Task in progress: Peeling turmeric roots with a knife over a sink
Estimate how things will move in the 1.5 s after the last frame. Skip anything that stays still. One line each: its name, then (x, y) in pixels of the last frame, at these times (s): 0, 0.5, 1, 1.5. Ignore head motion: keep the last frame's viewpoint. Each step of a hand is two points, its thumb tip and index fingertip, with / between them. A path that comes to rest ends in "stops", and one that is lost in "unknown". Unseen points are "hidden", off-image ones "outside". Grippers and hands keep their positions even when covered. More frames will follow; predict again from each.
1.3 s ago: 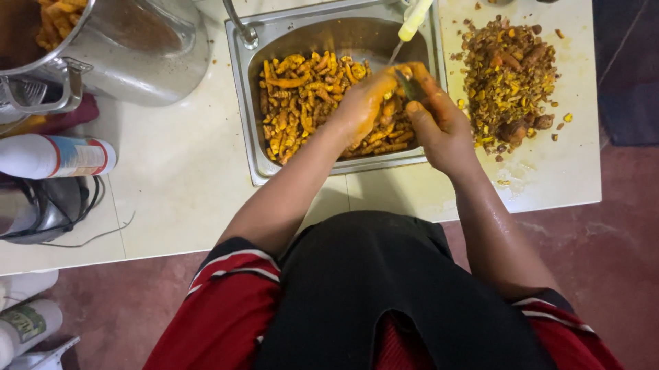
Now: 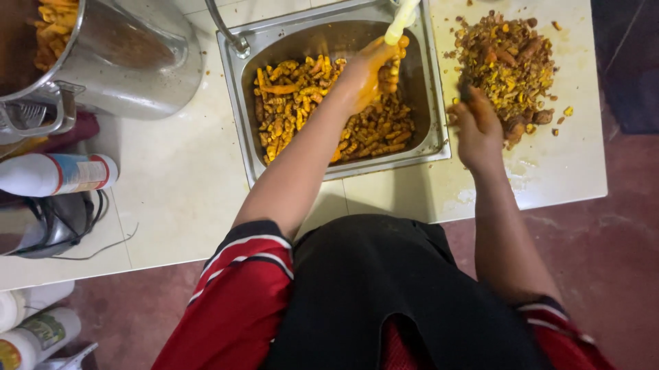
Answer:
small peeling knife: (465, 90) (394, 84) (396, 84) (402, 100)
left hand: (391, 45)/(407, 42) (384, 61)/(392, 57) (392, 61)/(387, 70) (399, 52)/(397, 68)
right hand: (459, 104)/(460, 86) (377, 102)/(402, 88) (374, 104)/(406, 98) (379, 107)/(407, 100)

